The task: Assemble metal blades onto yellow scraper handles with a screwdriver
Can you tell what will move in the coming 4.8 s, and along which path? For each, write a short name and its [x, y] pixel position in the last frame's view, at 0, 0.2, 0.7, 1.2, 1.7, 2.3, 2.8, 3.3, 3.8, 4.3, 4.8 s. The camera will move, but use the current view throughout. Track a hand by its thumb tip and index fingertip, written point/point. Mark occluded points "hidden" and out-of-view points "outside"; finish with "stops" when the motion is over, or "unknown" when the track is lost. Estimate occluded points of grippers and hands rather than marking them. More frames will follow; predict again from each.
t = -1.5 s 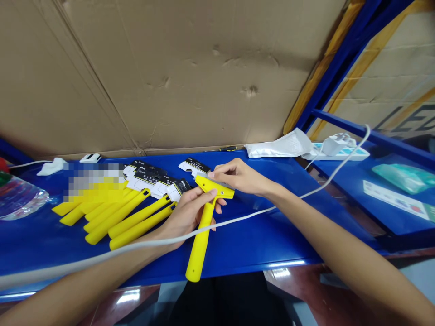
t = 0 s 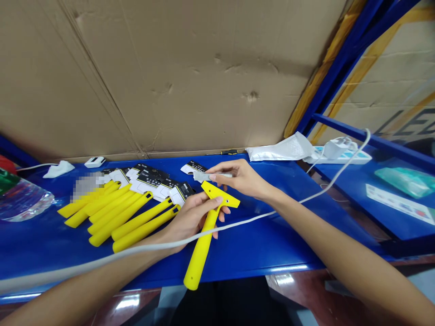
yellow scraper handle: [207, 226] [207, 227] [207, 227] [207, 228] [207, 229] [205, 224] [203, 217] [204, 217] [205, 219] stops
left hand: [226, 197]/[226, 204] [226, 197]/[226, 204] [226, 197]/[228, 203] [227, 198]/[228, 204] [228, 198]/[227, 204] [224, 193]/[223, 198] [218, 187]/[217, 188] [218, 187]/[217, 187] [220, 188]/[219, 189] [221, 191]/[220, 194] [221, 190]/[220, 194]

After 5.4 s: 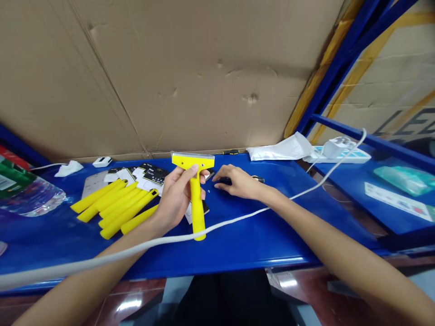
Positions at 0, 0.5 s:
yellow scraper handle: [196, 190] [207, 206]
metal scraper blade: [193, 155] [211, 169]
left hand: [203, 166]/[200, 171] [217, 179]/[214, 183]

